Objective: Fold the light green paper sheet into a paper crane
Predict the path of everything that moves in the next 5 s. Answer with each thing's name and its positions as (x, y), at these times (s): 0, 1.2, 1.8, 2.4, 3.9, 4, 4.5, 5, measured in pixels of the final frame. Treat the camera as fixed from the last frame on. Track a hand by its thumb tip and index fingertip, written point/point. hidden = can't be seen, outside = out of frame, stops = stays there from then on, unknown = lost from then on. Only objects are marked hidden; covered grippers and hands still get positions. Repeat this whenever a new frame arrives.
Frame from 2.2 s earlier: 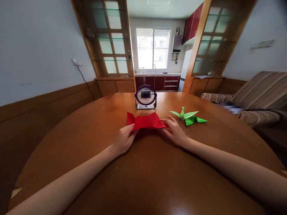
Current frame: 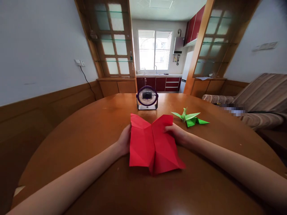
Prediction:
red paper sheet: (153, 145) (143, 147) (145, 141) (143, 131) (130, 131) (130, 133) (128, 137) (128, 137)
light green paper crane: (185, 116) (185, 116) (185, 116) (185, 116) (181, 117) (180, 117) (158, 122) (159, 121)
right hand: (164, 133)/(161, 127) (151, 153)/(145, 136) (148, 141)/(146, 137) (165, 122)/(162, 121) (181, 116)/(182, 116) (183, 116)/(182, 118) (161, 124)/(161, 123) (162, 123)/(162, 121)

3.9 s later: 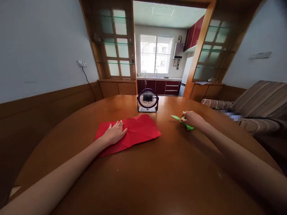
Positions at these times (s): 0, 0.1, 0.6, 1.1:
red paper sheet: (130, 133) (130, 135) (128, 139) (128, 139)
light green paper crane: (181, 120) (181, 121) (159, 125) (160, 123)
left hand: (126, 129)/(124, 122) (131, 130)/(129, 123) (130, 131)/(128, 128) (131, 129)/(131, 128)
right hand: (181, 119)/(182, 119) (183, 119)/(182, 121) (162, 127)/(161, 126) (163, 126)/(163, 123)

